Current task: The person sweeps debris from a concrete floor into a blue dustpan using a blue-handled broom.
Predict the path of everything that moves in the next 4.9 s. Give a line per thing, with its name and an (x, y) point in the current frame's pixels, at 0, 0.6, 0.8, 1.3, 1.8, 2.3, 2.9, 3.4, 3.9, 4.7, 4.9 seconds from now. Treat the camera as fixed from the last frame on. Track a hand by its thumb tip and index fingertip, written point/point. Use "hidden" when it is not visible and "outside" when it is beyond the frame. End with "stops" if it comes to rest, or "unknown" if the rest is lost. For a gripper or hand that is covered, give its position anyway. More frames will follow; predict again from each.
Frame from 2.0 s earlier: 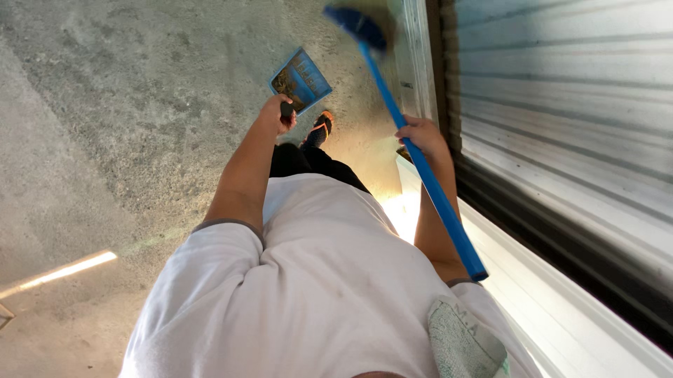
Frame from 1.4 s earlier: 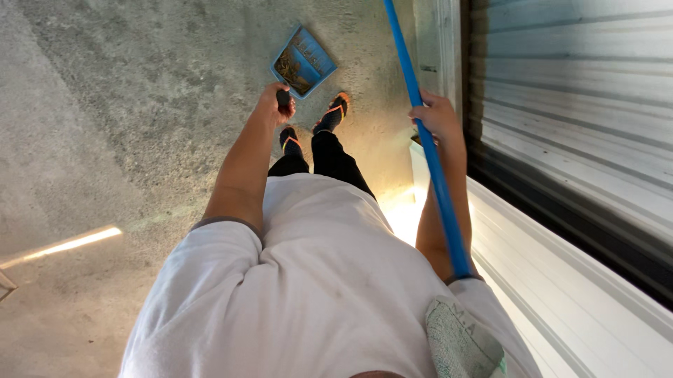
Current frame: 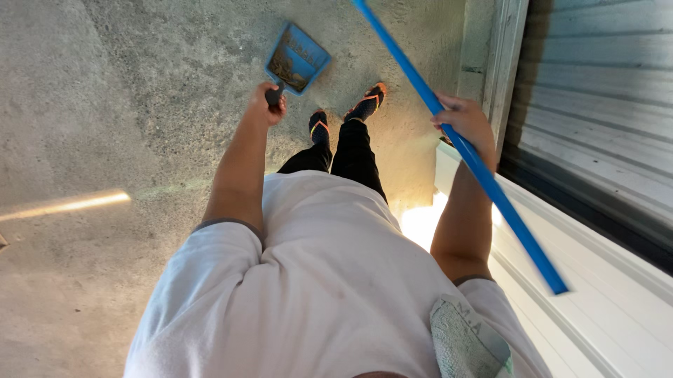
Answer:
blue-handled broom: (425, 92) (418, 141) (427, 121) (458, 160) (502, 187) (491, 210) (429, 199) (454, 214) (437, 252) (423, 257) (427, 228)
blue dustpan: (298, 60) (312, 77) (333, 78) (386, 120) (393, 127) (392, 131) (351, 137) (353, 143) (351, 154) (331, 162) (330, 163)
left hand: (275, 86)/(280, 95) (291, 89)/(292, 99) (310, 97)/(309, 107) (366, 133)/(364, 142) (375, 139)/(373, 148) (373, 143)/(370, 150) (334, 148)/(334, 157) (332, 159)/(329, 166) (335, 164)/(333, 171) (318, 171)/(315, 175) (307, 175)/(304, 180)
right hand: (434, 121)/(430, 96) (430, 160)/(423, 140) (432, 145)/(431, 119) (456, 182)/(456, 176) (501, 220)/(506, 197) (502, 228)/(493, 210) (437, 215)/(430, 206) (448, 232)/(450, 218) (444, 266)/(441, 258) (432, 272)/(427, 261) (425, 253)/(428, 230)

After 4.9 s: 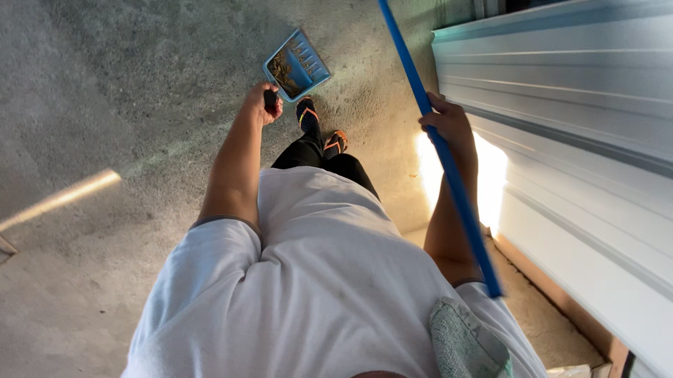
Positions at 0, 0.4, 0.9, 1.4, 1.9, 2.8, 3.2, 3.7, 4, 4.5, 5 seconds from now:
blue-handled broom: (419, 91) (386, 126) (380, 72) (314, 65) (243, 57) (197, 15) outside outside outside outside outside
blue dustpan: (297, 65) (280, 82) (251, 81) (217, 77) (143, 59) (95, 25) (75, 7) outside outside (39, 28) (36, 45)
left hand: (274, 87)/(273, 94) (268, 97)/(272, 106) (238, 112)/(242, 122) (201, 96)/(204, 105) (148, 89)/(154, 96) (113, 58)/(115, 67) (76, 44)/(88, 54) (61, 28)/(73, 35) (57, 37)/(69, 43) (50, 63)/(57, 73) (42, 85)/(49, 93)
right hand: (423, 123)/(422, 98) (398, 141)/(389, 132) (378, 89)/(380, 62) (338, 77)/(323, 65) (253, 74)/(254, 55) (204, 27)/(202, 12) outside outside outside (87, 10)/outside (54, 11)/outside

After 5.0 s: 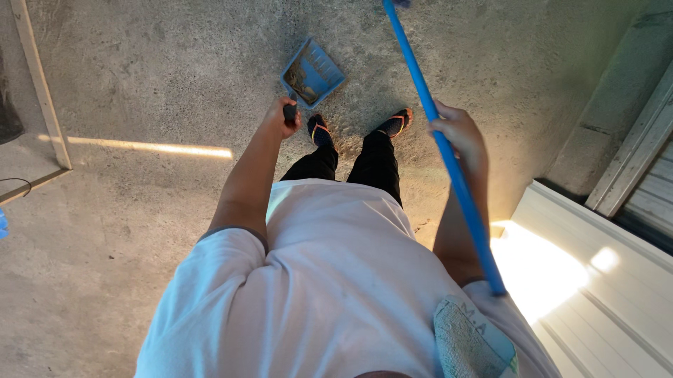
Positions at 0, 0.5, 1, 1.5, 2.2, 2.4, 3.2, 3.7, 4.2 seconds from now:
blue-handled broom: (427, 102) (435, 153) (430, 153) (458, 169) (425, 180) (396, 163) (345, 128) (341, 171) (308, 133)
blue dustpan: (312, 73) (312, 87) (344, 108) (336, 119) (307, 132) (291, 131) (256, 129) (245, 129) (231, 135)
left hand: (293, 100)/(293, 109) (298, 107)/(298, 114) (325, 122)/(327, 131) (320, 144)/(321, 150) (292, 150)/(292, 157) (275, 155)/(278, 162) (242, 157)/(246, 162) (234, 149)/(236, 156) (220, 159)/(225, 164)
right hand: (432, 129)/(429, 102) (450, 174)/(440, 151) (431, 172)/(431, 149) (464, 192)/(460, 163) (439, 204)/(434, 175) (395, 185)/(395, 158) (341, 145)/(343, 117) (352, 188)/(345, 164) (310, 152)/(310, 132)

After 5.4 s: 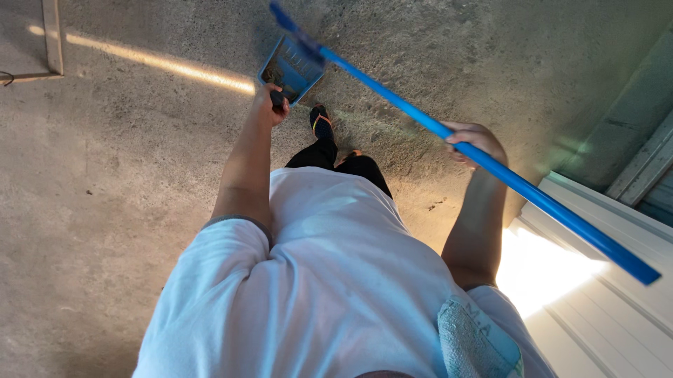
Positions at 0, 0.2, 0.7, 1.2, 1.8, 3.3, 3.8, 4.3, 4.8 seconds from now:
blue-handled broom: (429, 123) (457, 120) (428, 167) (452, 160) (427, 180) (309, 129) outside (257, 3) outside
blue dustpan: (291, 69) (297, 71) (347, 88) (339, 97) (311, 104) (197, 89) (176, 54) (149, 30) (101, 35)
left hand: (276, 88)/(279, 97) (282, 95)/(282, 104) (336, 109)/(332, 117) (316, 122)/(318, 131) (295, 123)/(296, 131) (194, 111)/(197, 118) (165, 86)/(172, 93) (147, 54)/(154, 62) (103, 76)/(114, 77)
right hand: (445, 140)/(427, 125) (463, 147)/(455, 122) (431, 186)/(429, 182) (448, 176)/(450, 151) (438, 201)/(425, 178) (322, 143)/(317, 127) (292, 15)/outside outside/(267, 7) outside

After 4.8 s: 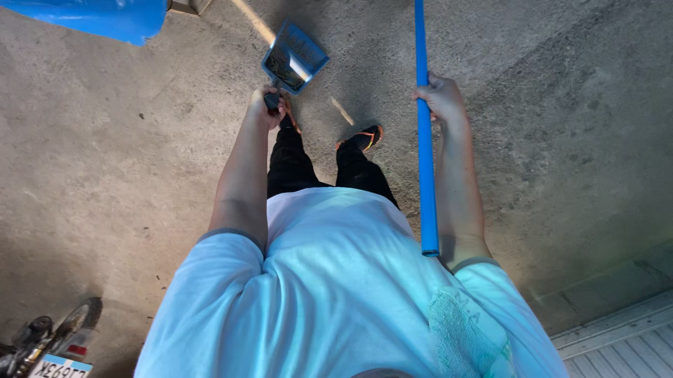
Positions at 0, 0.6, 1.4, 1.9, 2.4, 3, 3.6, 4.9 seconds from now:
blue-handled broom: (422, 73) (388, 62) (305, 54) (330, 21) (277, 77) (310, 105) (250, 149) (247, 171)
blue dustpan: (294, 58) (262, 35) (219, 19) (212, 23) (201, 49) (198, 67) (174, 72) (183, 126)
left hand: (274, 87)/(280, 91) (231, 57)/(235, 67) (183, 40)/(195, 50) (179, 57)/(192, 66) (165, 62)/(172, 72) (162, 95)/(175, 100) (155, 91)/(161, 98) (160, 141)/(164, 146)
right hand: (416, 93)/(418, 71) (399, 80)/(393, 67) (304, 74)/(312, 53) (323, 39)/(331, 36) (278, 100)/(283, 75) (301, 118)/(308, 91) (254, 171)/(255, 144) (237, 186)/(257, 165)

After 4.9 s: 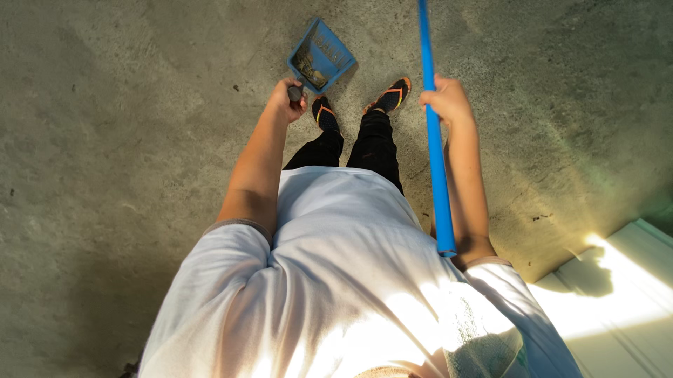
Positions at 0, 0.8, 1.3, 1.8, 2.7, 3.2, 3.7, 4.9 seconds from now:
blue-handled broom: (429, 80) (529, 81) (527, 146) (587, 120) (557, 184) (531, 233) (627, 213) (597, 272)
blue dustpan: (321, 57) (369, 66) (396, 84) (421, 88) (421, 119) (418, 135) (485, 143) (512, 175)
left hand: (297, 82)/(299, 89) (341, 96)/(343, 104) (382, 99)/(380, 106) (387, 118)/(385, 123) (391, 135)/(388, 141) (400, 144)/(401, 151) (454, 161)/(452, 166) (490, 181)/(488, 187)
right hand: (423, 99)/(436, 73) (521, 90)/(533, 63) (545, 162)/(530, 143) (581, 129)/(590, 105) (557, 193)/(563, 176) (542, 252)/(530, 231) (621, 221)/(624, 201) (600, 284)/(594, 277)

